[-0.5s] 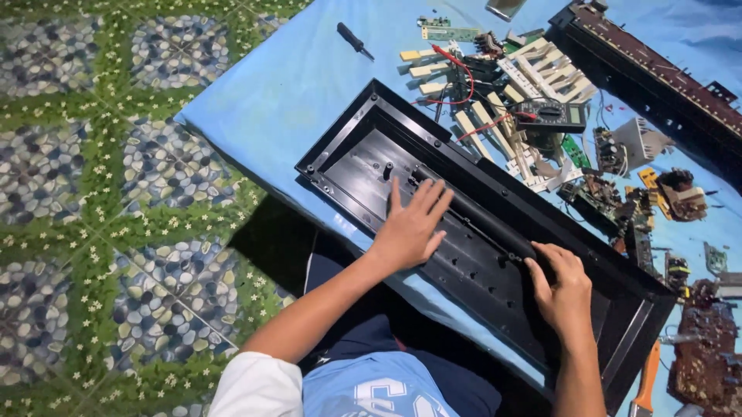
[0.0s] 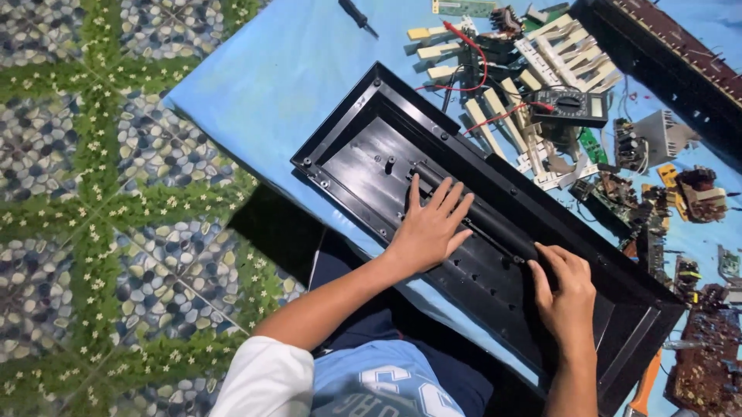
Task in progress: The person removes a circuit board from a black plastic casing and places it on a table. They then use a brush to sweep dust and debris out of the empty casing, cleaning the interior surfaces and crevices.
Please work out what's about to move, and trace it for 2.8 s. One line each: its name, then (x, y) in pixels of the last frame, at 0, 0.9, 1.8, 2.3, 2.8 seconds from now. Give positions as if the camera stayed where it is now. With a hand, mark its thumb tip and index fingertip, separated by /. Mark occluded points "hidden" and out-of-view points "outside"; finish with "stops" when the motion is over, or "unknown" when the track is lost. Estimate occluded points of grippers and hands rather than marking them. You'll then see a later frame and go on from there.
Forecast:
left hand: (469, 231)/(468, 194) (474, 243)/(484, 208) (463, 233)/(481, 205) (455, 232)/(478, 212) (449, 218)/(472, 199)

